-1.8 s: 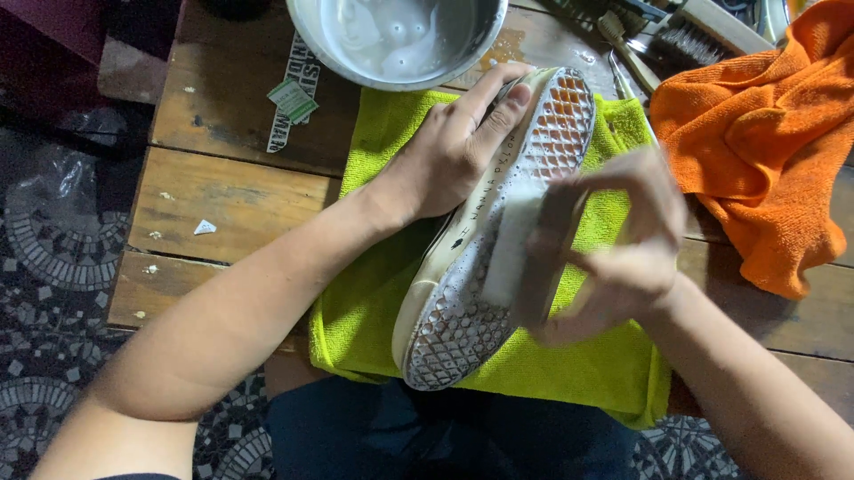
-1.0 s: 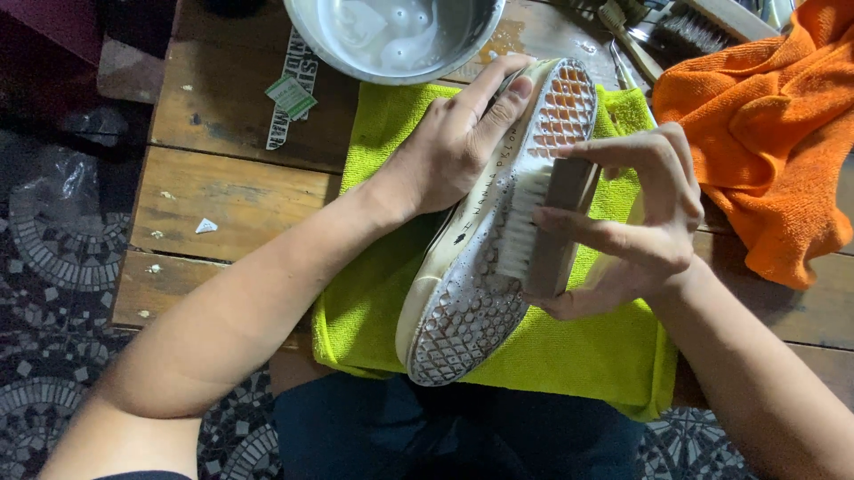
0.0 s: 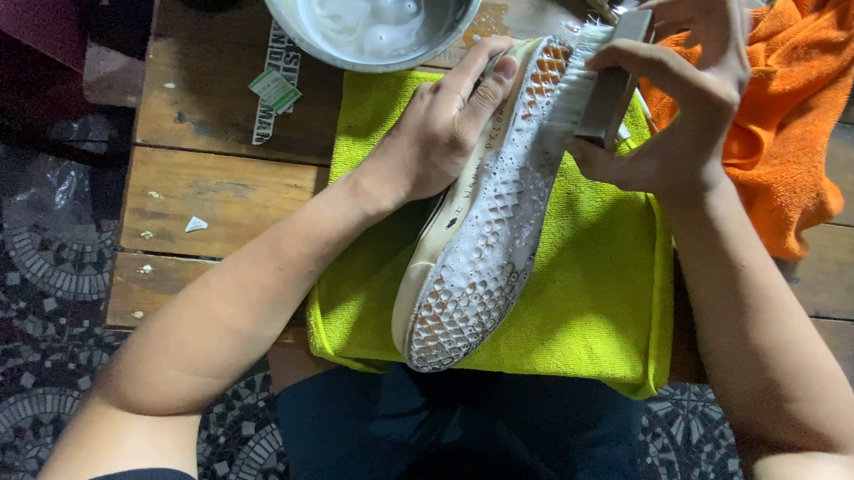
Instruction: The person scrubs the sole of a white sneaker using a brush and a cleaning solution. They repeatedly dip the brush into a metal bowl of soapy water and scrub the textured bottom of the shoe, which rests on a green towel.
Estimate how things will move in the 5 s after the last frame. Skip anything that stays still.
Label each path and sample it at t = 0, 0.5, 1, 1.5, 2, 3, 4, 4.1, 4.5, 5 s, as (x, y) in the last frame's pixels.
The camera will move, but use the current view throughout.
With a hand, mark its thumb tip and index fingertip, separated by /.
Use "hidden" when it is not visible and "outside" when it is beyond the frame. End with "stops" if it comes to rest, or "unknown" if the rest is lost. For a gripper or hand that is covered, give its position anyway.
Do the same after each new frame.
white-bristled scrub brush: (600, 83) (574, 145) (530, 261) (444, 361) (483, 263) (570, 80) (550, 178) (568, 102) (548, 139) (571, 74)
left hand: (511, 69)/(525, 66) (503, 66)/(518, 60) (497, 72)/(519, 69) (490, 79)/(511, 78) (490, 78)/(518, 75) (501, 65)/(517, 60) (508, 57)/(522, 58) (508, 59)/(524, 57) (506, 59)/(522, 64) (501, 64)/(520, 61)
right hand: (576, 131)/(599, 62) (543, 184)/(564, 106) (495, 303)/(527, 233) (424, 391)/(431, 335) (443, 294)/(468, 236) (556, 140)/(554, 61) (511, 223)/(509, 138) (534, 146)/(545, 58) (513, 151)/(516, 109) (547, 151)/(557, 48)

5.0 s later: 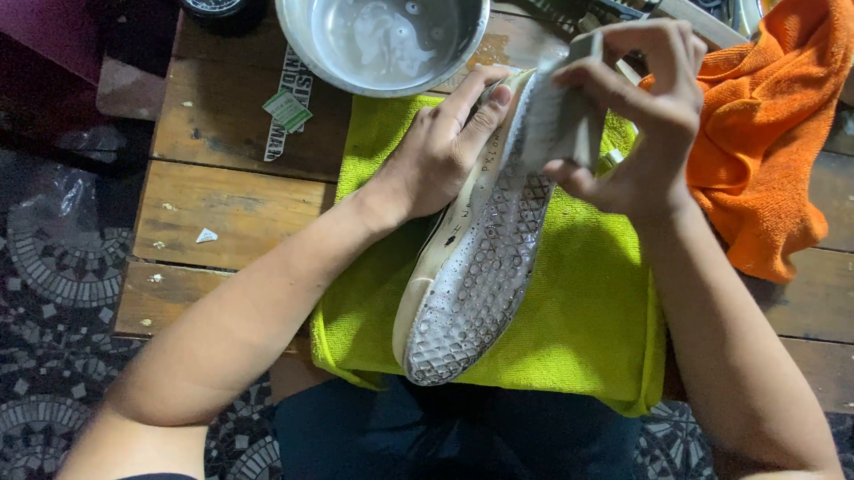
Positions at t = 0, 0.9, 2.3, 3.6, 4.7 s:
white-bristled scrub brush: (566, 109) (580, 112) (551, 209) (569, 179) (537, 193)
right hand: (543, 178)/(552, 85) (560, 182)/(570, 93) (520, 252)/(547, 193) (545, 231)/(549, 166) (527, 195)/(542, 180)

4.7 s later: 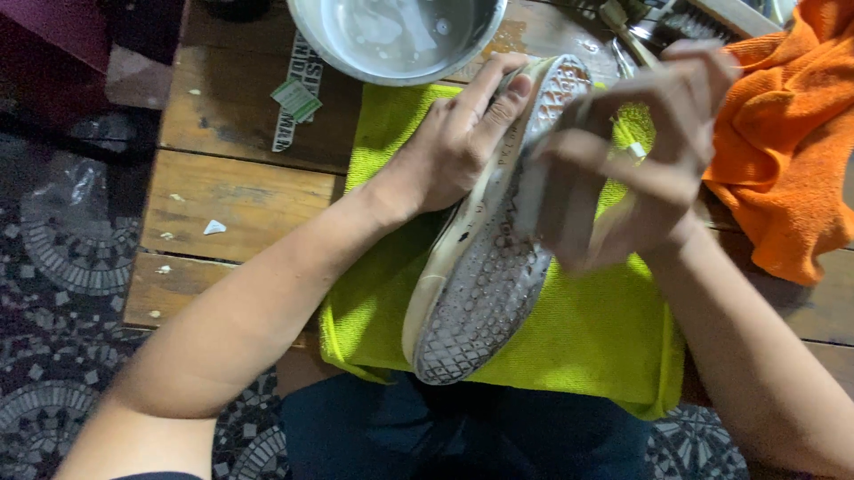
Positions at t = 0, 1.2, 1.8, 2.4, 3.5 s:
white-bristled scrub brush: (558, 187) (571, 155) (563, 180) (567, 130) (551, 214)
right hand: (547, 189)/(563, 173) (557, 215)/(555, 121) (540, 206)/(552, 131) (543, 177)/(557, 99) (532, 197)/(551, 158)

